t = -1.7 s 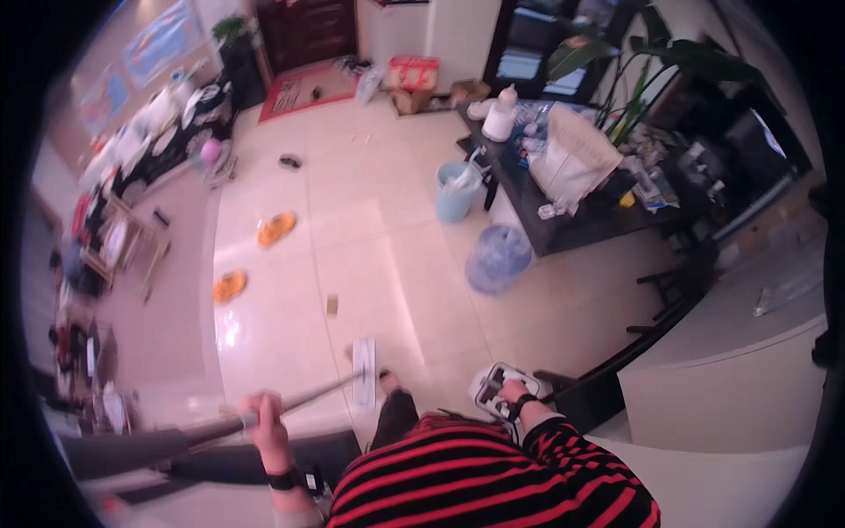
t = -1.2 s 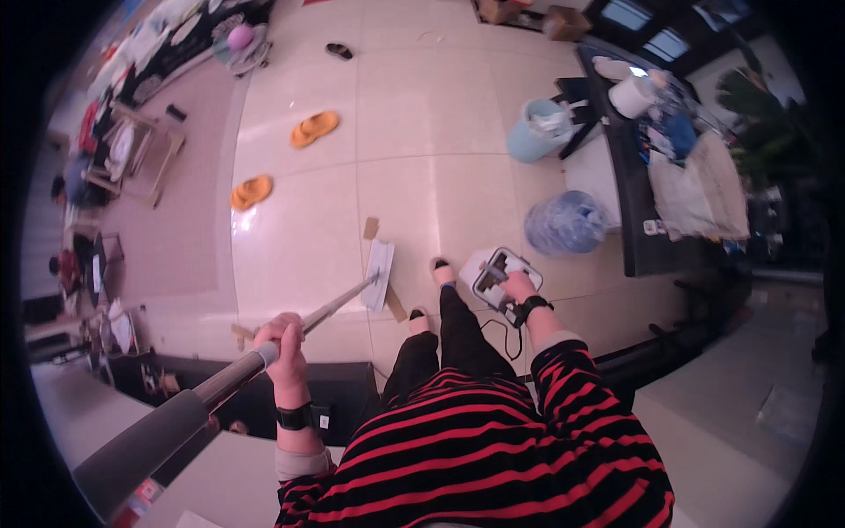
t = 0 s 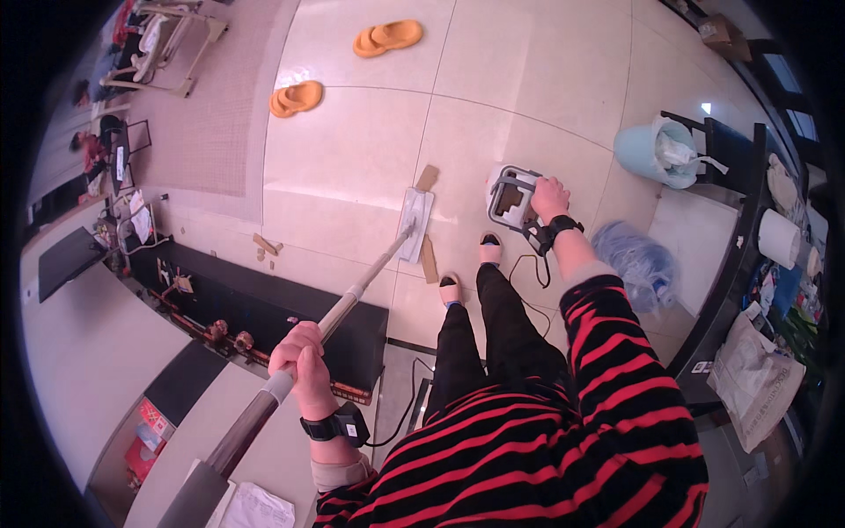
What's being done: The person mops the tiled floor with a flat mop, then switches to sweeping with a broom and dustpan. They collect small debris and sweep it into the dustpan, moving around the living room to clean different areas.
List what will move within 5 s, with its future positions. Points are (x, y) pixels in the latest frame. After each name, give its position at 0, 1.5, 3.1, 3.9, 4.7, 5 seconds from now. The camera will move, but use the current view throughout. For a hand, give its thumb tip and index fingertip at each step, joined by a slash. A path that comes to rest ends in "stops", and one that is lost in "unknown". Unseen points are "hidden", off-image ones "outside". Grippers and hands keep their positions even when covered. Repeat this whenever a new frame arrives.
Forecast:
flat mop with metal handle and gray pad: (413, 226) outside hidden hidden hidden hidden
gray mop bucket with slotted lid: (516, 199) (499, 166) stops

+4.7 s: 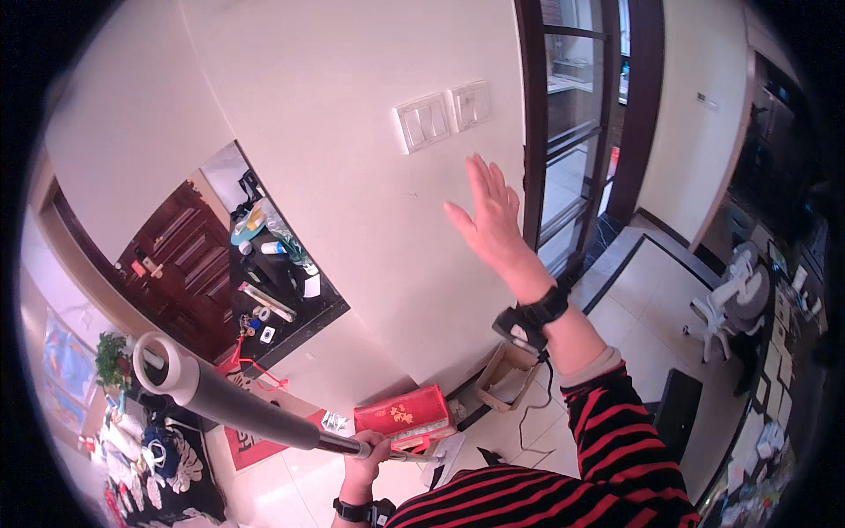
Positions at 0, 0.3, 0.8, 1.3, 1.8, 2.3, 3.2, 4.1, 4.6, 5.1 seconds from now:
flat mop with metal handle and gray pad: (440, 459) (456, 435) (350, 449) outside outside hidden hidden hidden hidden hidden
left hand: (387, 443)/(378, 453) (394, 429)/(388, 439) (373, 450)/(368, 458) outside outside outside unknown
right hand: (448, 209)/(473, 162) (440, 131)/(465, 96) (400, 367)/(405, 370) outside unknown

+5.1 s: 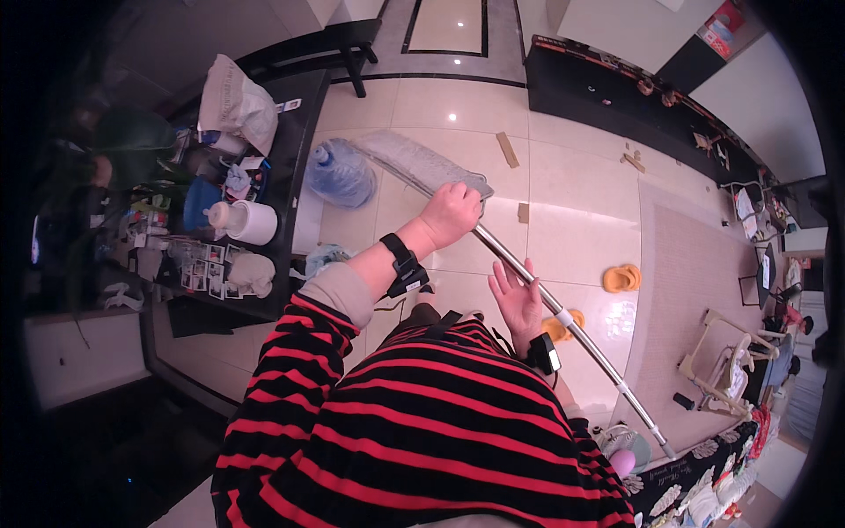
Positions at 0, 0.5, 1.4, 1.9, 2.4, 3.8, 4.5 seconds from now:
flat mop with metal handle and gray pad: (422, 168) (372, 119) (350, 129) (405, 126) (402, 160) (397, 186) (399, 189)
left hand: (471, 212)/(467, 212) (454, 207)/(445, 177) (401, 175)/(404, 158) (449, 209)/(444, 192) (403, 205)/(390, 215) (331, 200)/(334, 199) (311, 208)/(311, 211)
right hand: (539, 279)/(528, 258) (533, 237)/(518, 233) (499, 242)/(473, 235) (458, 215)/(452, 229) (447, 226)/(458, 239) (449, 247)/(464, 253) (450, 249)/(465, 251)

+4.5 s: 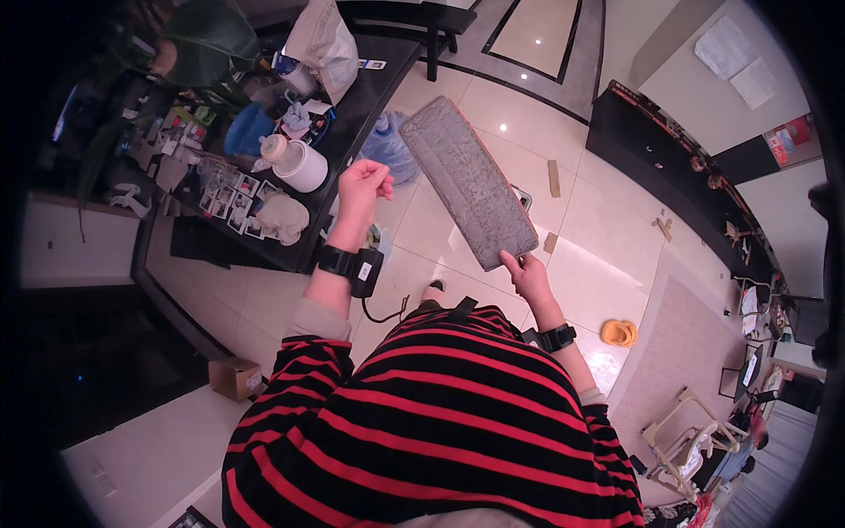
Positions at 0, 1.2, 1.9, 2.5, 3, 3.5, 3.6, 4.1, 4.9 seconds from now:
flat mop with metal handle and gray pad: (470, 181) (478, 230) (448, 214) (452, 232) (455, 239) (440, 227) (436, 225) (416, 220) (408, 201)
left hand: (385, 168)/(384, 170) (338, 241)/(337, 237) (406, 212)/(407, 219) (384, 227)/(386, 235) (336, 241)/(330, 236) (408, 228)/(407, 237) (417, 228)/(408, 239) (395, 230)/(393, 241) (369, 214)/(370, 222)
right hand: (502, 254)/(510, 260) (500, 295)/(508, 315) (481, 275)/(491, 293) (490, 292)/(502, 306) (488, 302)/(497, 316) (473, 285)/(480, 302) (470, 281)/(477, 297) (449, 268)/(460, 276) (436, 241)/(449, 251)

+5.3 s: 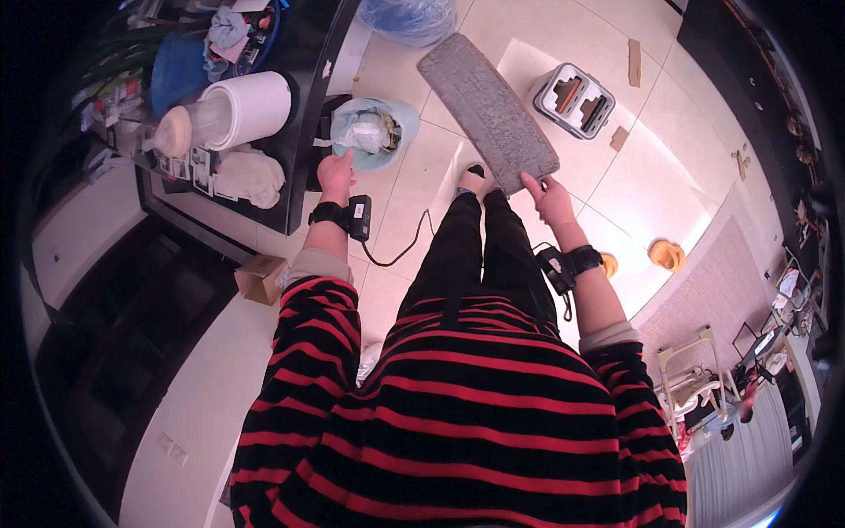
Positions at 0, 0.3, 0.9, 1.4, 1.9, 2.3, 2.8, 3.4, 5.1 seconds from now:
flat mop with metal handle and gray pad: (488, 114) (513, 123) (492, 125) (483, 136) (463, 113) (464, 99) (496, 141) (505, 173) (544, 208)
left hand: (351, 152)/(348, 161) (362, 152)/(338, 146) (395, 83)/(390, 76) (372, 83)/(362, 81) (376, 88)/(369, 83) (408, 73)/(398, 70) (392, 156)/(381, 143) (434, 215)/(432, 215) (380, 164)/(383, 158)
right hand: (522, 176)/(535, 183) (542, 181)/(553, 191) (514, 169)/(523, 178) (517, 173)/(522, 175) (496, 144)/(502, 152) (489, 123)/(495, 134) (525, 170)/(534, 180) (537, 201)/(549, 206) (579, 255)/(589, 256)

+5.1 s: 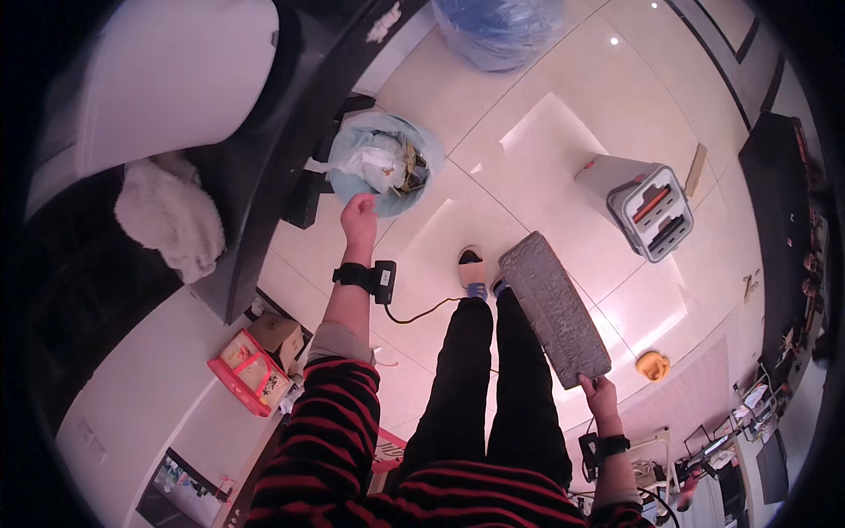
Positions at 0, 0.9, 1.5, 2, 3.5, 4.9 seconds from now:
flat mop with metal handle and gray pad: (554, 309) (606, 350) (693, 332) (713, 316) hidden (809, 388)
left hand: (368, 200)/(373, 194) (351, 351)/(343, 344) (651, 321)/(711, 279) (664, 201)/(704, 158) unknown
right hand: (580, 377)/(589, 378) (610, 414)/(611, 409) (673, 387)/(667, 389) (704, 358)/(703, 365) (685, 352)/(684, 338) unknown

